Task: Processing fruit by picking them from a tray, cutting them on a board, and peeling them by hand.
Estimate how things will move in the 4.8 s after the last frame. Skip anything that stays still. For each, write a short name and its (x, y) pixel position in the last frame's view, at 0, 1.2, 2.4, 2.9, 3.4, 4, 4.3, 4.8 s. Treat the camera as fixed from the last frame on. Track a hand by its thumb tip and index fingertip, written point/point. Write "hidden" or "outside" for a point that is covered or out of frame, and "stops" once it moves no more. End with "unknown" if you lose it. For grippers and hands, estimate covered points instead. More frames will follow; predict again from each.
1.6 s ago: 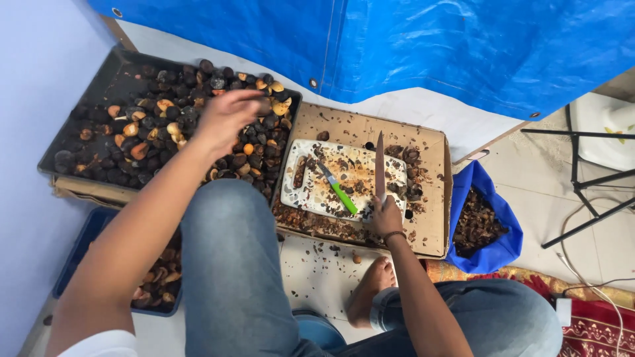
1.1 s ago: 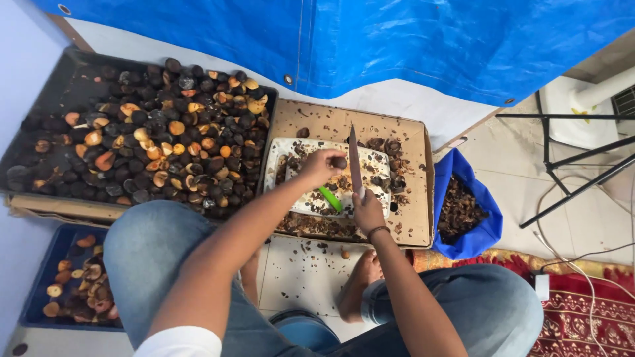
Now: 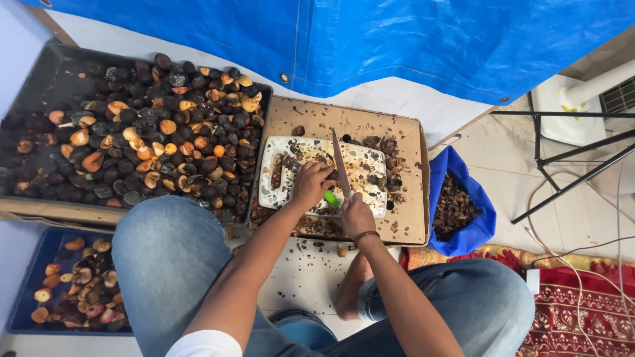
large pink-bladed knife: (343, 177) (337, 174) (371, 165) (380, 176) (387, 200) stops
small green-handled knife: (328, 196) (328, 196) (328, 196) (328, 196) (325, 191) (387, 159) (432, 146) (429, 139)
dark round fruit: (331, 174) (331, 182) (322, 162) (319, 152) (328, 144) (344, 108) (346, 109) (354, 123)
left hand: (334, 181)/(333, 166) (330, 183)/(330, 179) (328, 168)/(325, 156) (317, 146)/(319, 144) (331, 137)/(334, 130) (349, 118)/(349, 89) (344, 115)/(351, 93) (352, 119)/(358, 108)
right hand: (345, 200)/(351, 206) (342, 204)/(343, 207) (366, 185)/(373, 185) (347, 192)/(354, 183) (331, 201)/(324, 181) (372, 139)/(363, 140) (400, 141)/(400, 126) (386, 138)/(384, 126)

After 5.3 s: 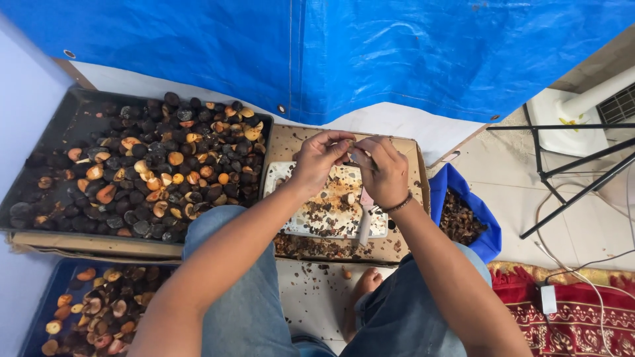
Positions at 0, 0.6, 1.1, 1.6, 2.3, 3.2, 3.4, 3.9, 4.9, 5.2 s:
small green-handled knife: (370, 160) (373, 151) (372, 138) (372, 144) (379, 150) (384, 150) (384, 150) (384, 153) (378, 154) (379, 153)
dark round fruit: (348, 151) (354, 151) (348, 140) (343, 139) (345, 144) (343, 142) stops
left hand: (348, 141)/(352, 134) (357, 150)/(356, 135) (348, 141)/(344, 128) (348, 145)/(346, 124) (355, 153)/(349, 129) (350, 145)/(348, 132) stops
right hand: (356, 148)/(354, 148) (363, 143)/(360, 147) (368, 147)/(363, 131) (367, 149)/(368, 134) (365, 152)/(362, 135) (360, 149)/(362, 129) (360, 148)/(363, 129) (360, 149)/(364, 130) (365, 150)/(365, 147) (360, 150)/(366, 143)

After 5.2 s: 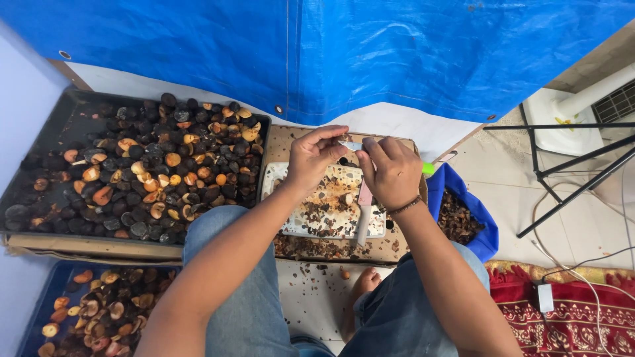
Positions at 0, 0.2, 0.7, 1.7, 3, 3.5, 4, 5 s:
dark round fruit: (339, 141) (339, 141) (344, 138) (354, 152) (344, 142) stops
left hand: (351, 148)/(346, 127) (350, 145)/(345, 129) (351, 147)/(346, 124) (358, 160)/(355, 138) (351, 150)/(346, 128) (352, 149)/(350, 131) stops

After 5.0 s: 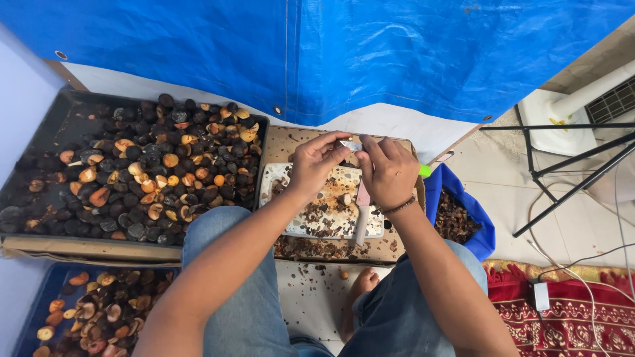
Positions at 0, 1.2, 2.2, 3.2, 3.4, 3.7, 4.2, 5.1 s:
dark round fruit: (343, 144) (354, 154) (348, 147) (352, 155) (352, 154) (351, 152) (339, 148) (337, 151)
left hand: (349, 149)/(349, 133) (358, 161)/(356, 139) (339, 144)/(351, 133) (350, 152)/(354, 144) (349, 151)/(356, 142) (345, 148)/(353, 138) (338, 147)/(344, 134) (345, 150)/(345, 138)
right hand: (357, 152)/(363, 138) (364, 150)/(364, 154) (367, 149)/(359, 144) (364, 150)/(361, 152) (364, 151)/(364, 155) (360, 153)/(359, 158) (359, 152)/(352, 145) (359, 157)/(357, 158)

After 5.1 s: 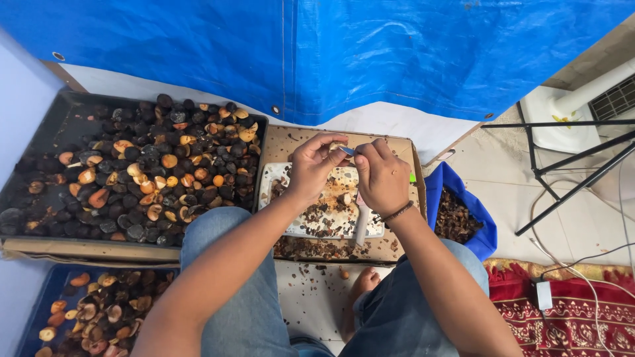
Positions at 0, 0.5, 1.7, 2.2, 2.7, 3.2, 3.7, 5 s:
small green-handled knife: (365, 159) (366, 157) (365, 163) (364, 158) (368, 155) (373, 170) (375, 169) (376, 162)
dark round fruit: (337, 150) (339, 150) (343, 155) (346, 155) (347, 162) (343, 155) (347, 153) (351, 154)
left hand: (345, 149)/(346, 137) (347, 151)/(348, 141) (350, 154)/(351, 145) (354, 154)/(356, 147) (356, 164)/(359, 147) (348, 160)/(350, 142) (347, 155)/(350, 136) (355, 167)/(353, 141)
right hand: (359, 156)/(358, 157) (361, 155)/(359, 160) (359, 158)/(357, 162) (362, 151)/(360, 167) (371, 152)/(365, 169) (351, 164)/(356, 155) (357, 157)/(355, 158) (365, 156)/(361, 156)

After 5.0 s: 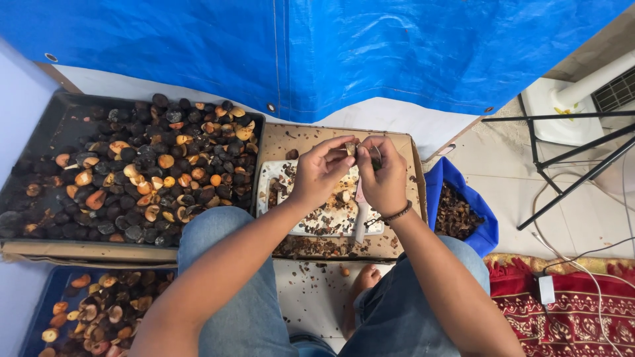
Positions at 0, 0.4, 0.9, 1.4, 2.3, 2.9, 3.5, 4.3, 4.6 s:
small green-handled knife: (375, 156) (369, 152) (365, 153) (361, 155) (377, 161) (376, 161) (383, 157) stops
left hand: (354, 162)/(352, 135) (347, 154)/(342, 129) (349, 153)/(342, 126) (352, 156)/(342, 133) (349, 156)/(344, 147) (355, 162)/(351, 138) stops
right hand: (364, 150)/(360, 151) (366, 148)/(354, 143) (362, 150)/(352, 138) (359, 154)/(348, 141) (359, 152)/(354, 148) (361, 157)/(356, 146) stops

